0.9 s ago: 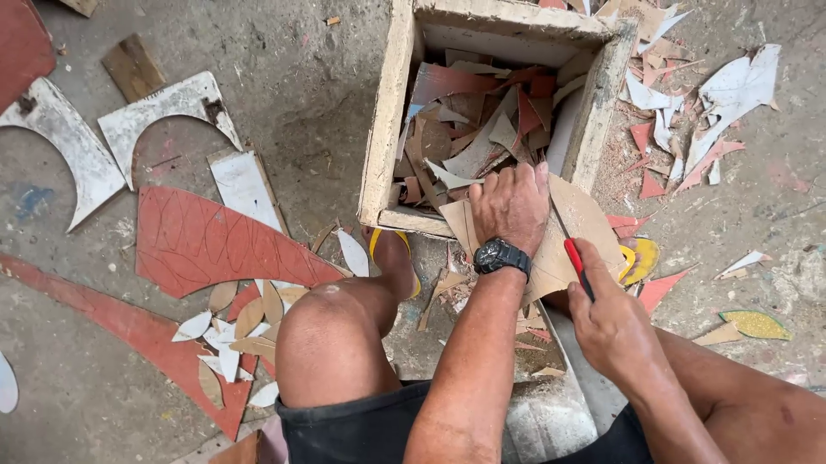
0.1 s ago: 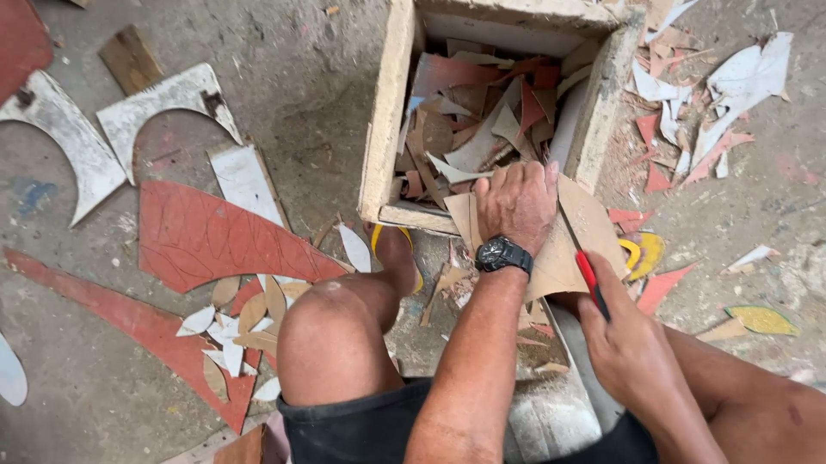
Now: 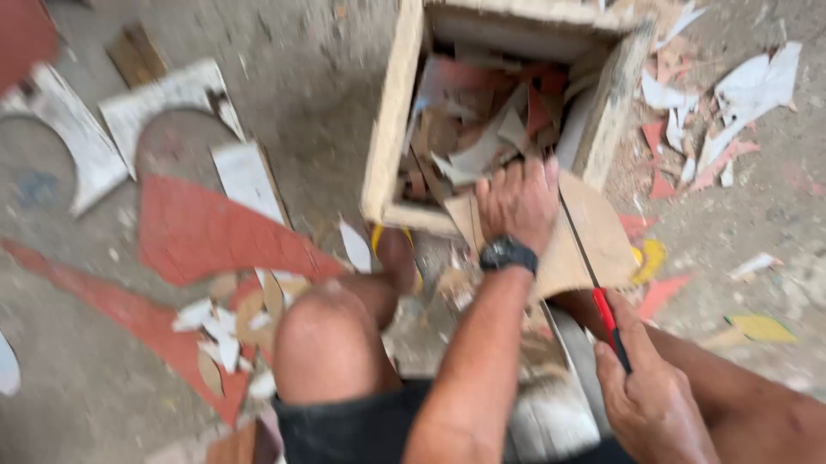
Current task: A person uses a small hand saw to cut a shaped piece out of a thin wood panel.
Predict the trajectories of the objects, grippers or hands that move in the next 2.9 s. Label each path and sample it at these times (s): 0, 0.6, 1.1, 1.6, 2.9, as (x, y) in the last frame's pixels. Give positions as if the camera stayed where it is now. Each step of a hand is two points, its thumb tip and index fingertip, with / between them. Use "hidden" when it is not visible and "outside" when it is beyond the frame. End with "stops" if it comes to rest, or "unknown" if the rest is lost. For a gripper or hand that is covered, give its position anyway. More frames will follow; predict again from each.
small hand saw with red and black handle: (600, 295) (581, 251) (635, 354) (584, 256) (610, 321)
left hand: (552, 164)/(538, 180) (552, 164)/(535, 186) (553, 163)/(538, 187) (561, 159)/(540, 177) (555, 190)/(546, 149)
right hand: (602, 351)/(614, 289) (588, 292)/(593, 242) (651, 414)/(654, 353) (577, 298)/(593, 247) (613, 382)/(628, 322)

